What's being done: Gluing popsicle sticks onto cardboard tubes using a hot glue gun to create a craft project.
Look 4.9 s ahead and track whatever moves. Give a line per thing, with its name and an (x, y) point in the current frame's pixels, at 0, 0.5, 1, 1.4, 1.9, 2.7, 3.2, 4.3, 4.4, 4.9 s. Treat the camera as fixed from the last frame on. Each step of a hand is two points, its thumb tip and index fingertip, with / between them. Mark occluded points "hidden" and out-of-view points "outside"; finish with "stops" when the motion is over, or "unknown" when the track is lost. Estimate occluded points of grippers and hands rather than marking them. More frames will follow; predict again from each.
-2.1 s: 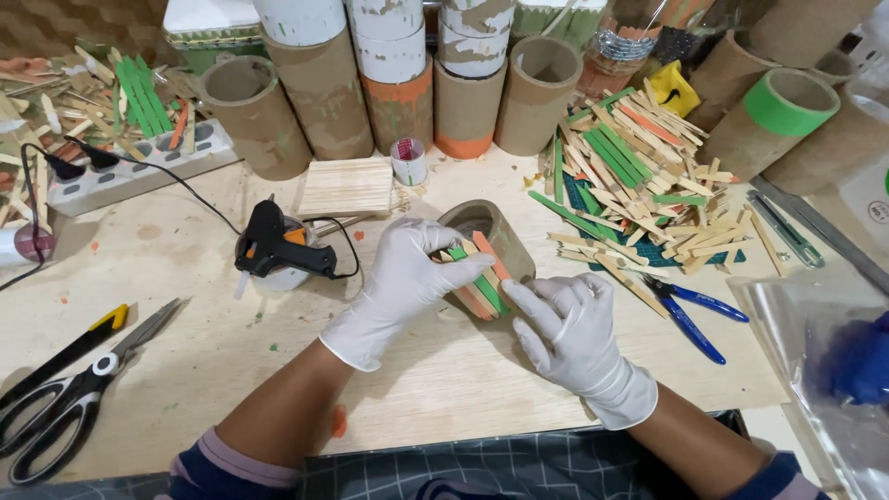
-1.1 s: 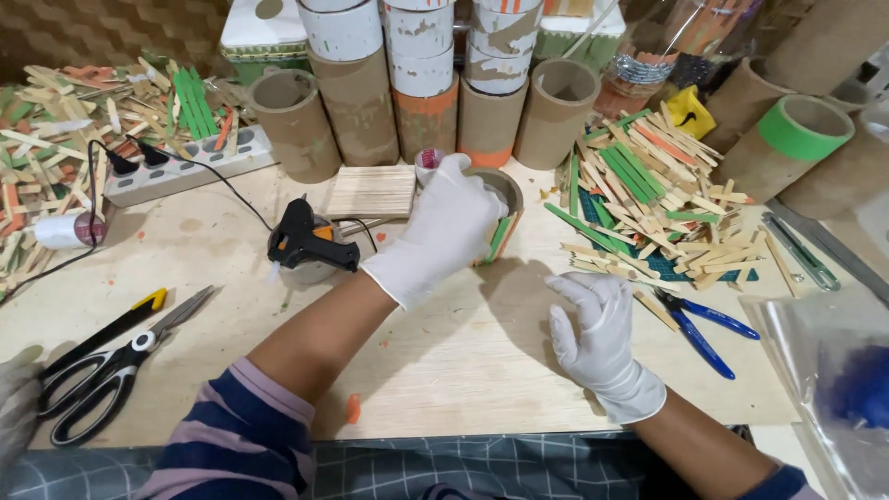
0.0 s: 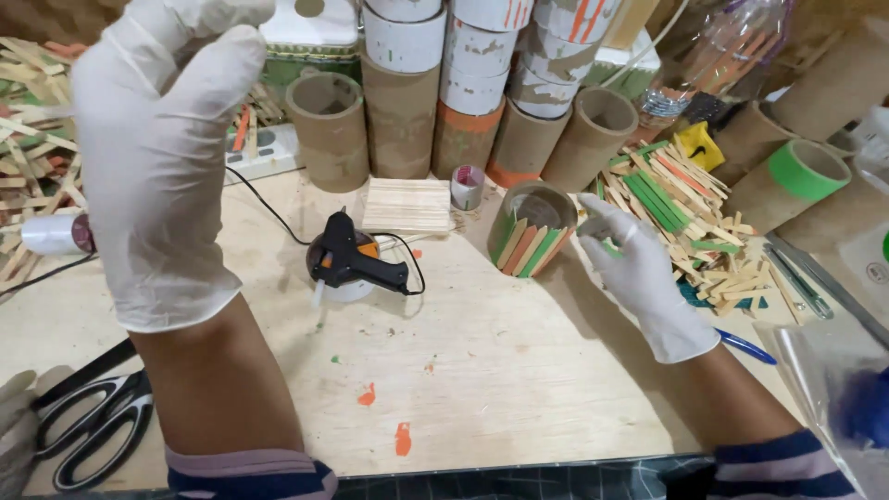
cardboard tube with colored sticks glued on: (531, 231) (552, 234) (567, 226) (556, 225) (548, 220) (530, 210) stops
black and white scissors: (111, 414) (111, 414) (111, 414) (111, 414) (111, 414) (111, 414) (111, 414) (171, 410) (199, 399) (500, 345)
left hand: (255, 35)/outside (267, 24)/outside (388, 80)/(394, 65) (306, 61)/(319, 45) (336, 62)/(345, 46) (345, 35)/(338, 3) (377, 90)/(372, 64) (79, 471)/(26, 458) (106, 463)/(44, 441) (483, 394)/(470, 357)
right hand: (588, 238)/(582, 196) (585, 255)/(584, 230) (592, 245)/(607, 228) (578, 252)/(587, 230) (569, 251)/(576, 222) unknown

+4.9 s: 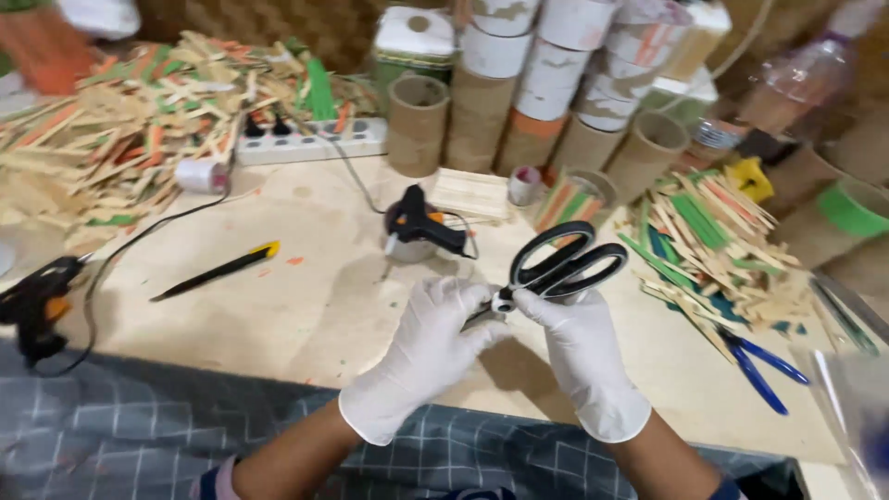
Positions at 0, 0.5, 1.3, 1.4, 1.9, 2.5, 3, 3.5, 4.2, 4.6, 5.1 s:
black and white scissors: (528, 285) (563, 291) (793, 300) (796, 315) (880, 313) (742, 297) (705, 283) (706, 299) (666, 288) (666, 299) (658, 302)
plain wooden popsicle stick: hidden hidden hidden hidden hidden hidden hidden (596, 316) (594, 273) (577, 236) (598, 235)
left hand: (506, 335)/(499, 301) (514, 315)/(509, 316) (543, 303)/(550, 260) (560, 272)/(575, 229) (632, 323)/(638, 281) (619, 326)/(622, 290) (614, 324)/(616, 290) (621, 323)/(637, 281) (603, 284)/(607, 284) (575, 247)/(586, 252) (594, 247)/(607, 247)
right hand: (500, 297)/(522, 268) (621, 283)/(606, 272) (764, 302)/(790, 303) (775, 312)/(797, 309) (838, 308)/(867, 313) (752, 316)/(772, 299) (727, 298)/(747, 278) (732, 277)/(737, 285) (619, 305)/(630, 295) (638, 319)/(624, 299) (625, 317)/(629, 292)

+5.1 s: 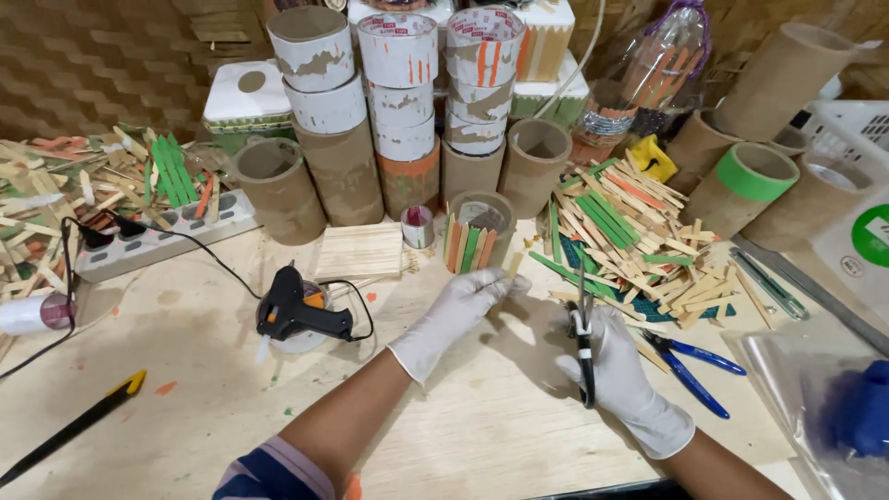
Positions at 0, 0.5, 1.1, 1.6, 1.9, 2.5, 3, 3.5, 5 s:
black and white scissors: (583, 340) (585, 333) (561, 350) (559, 353) (559, 351) (561, 350) (562, 349) (558, 343) (562, 329)
plain wooden popsicle stick: (511, 274) (529, 315) (525, 337) (531, 343) (532, 345) (534, 347) (533, 348) (532, 349) (531, 311)
left hand: (510, 288)/(524, 284) (526, 330)/(537, 323) (531, 333)/(524, 308) (539, 338)/(539, 315) (538, 339)/(537, 316) (540, 344)/(538, 321) (540, 344)/(538, 321) (538, 342)/(536, 320) (529, 330)/(530, 308)
right hand: (556, 359)/(560, 324) (564, 358)/(557, 360) (546, 381)/(553, 383) (541, 382)/(551, 385) (542, 380)/(553, 385) (559, 389)/(555, 398) (563, 385)/(558, 406) (543, 383)/(554, 393) (549, 359)/(556, 381)

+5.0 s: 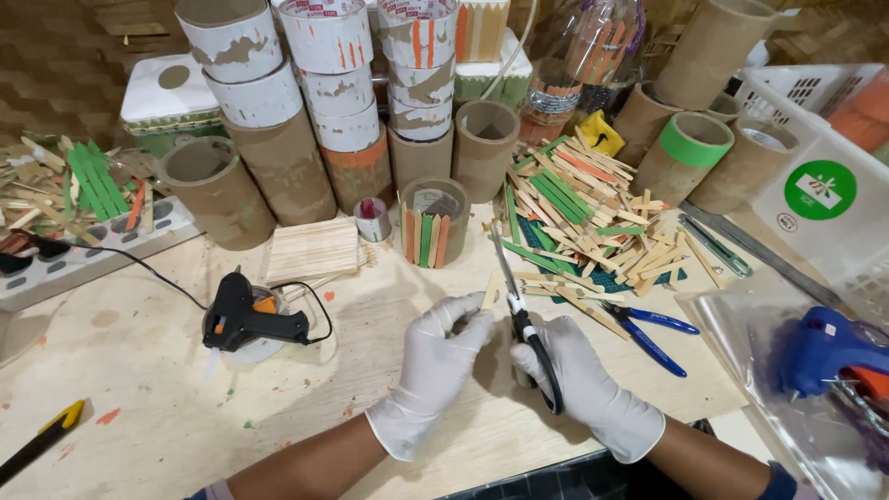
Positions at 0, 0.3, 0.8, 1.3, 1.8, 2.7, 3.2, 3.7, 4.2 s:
black and white scissors: (520, 314) (525, 318) (518, 331) (516, 330) (516, 331) (516, 332) (517, 330) (522, 333) (538, 314)
plain wooden popsicle stick: (489, 299) (464, 290) (484, 301) (492, 309) (490, 326) (490, 348) (492, 346) (496, 349) (485, 323)
left hand: (488, 318)/(488, 296) (461, 304)/(482, 309) (482, 310)/(490, 310) (497, 318)/(492, 296) (496, 320)/(492, 298) (498, 322)/(494, 301) (499, 323)/(495, 301) (504, 327)/(501, 305) (490, 305)/(486, 287)
right hand: (507, 346)/(519, 367) (522, 353)/(520, 366) (520, 365)/(506, 367) (518, 372)/(500, 364) (510, 375)/(507, 360) (505, 376)/(528, 372) (506, 373)/(514, 358) (515, 362)/(525, 358) (522, 351)/(512, 365)

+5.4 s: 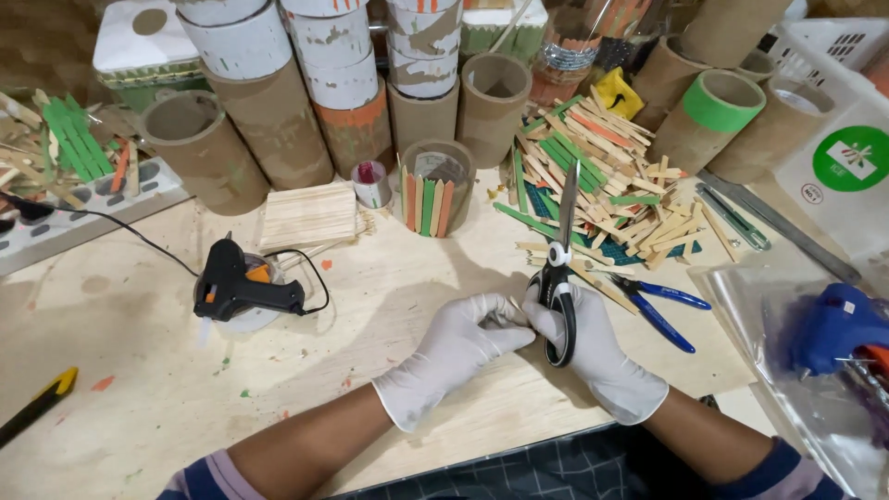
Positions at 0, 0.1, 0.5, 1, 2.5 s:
black and white scissors: (557, 264) (562, 265) (578, 272) (539, 308) (585, 275)
plain wooden popsicle stick: (517, 311) (519, 309) (480, 276) (493, 272) (521, 322)
left hand: (536, 338)/(527, 323) (534, 335)/(524, 321) (495, 284)/(494, 277) (490, 283)/(501, 281) (511, 334)/(518, 331)
right hand: (516, 303)/(522, 309) (516, 301)/(521, 303) (530, 302)/(546, 305) (528, 354)/(529, 339) (531, 314)/(527, 315)

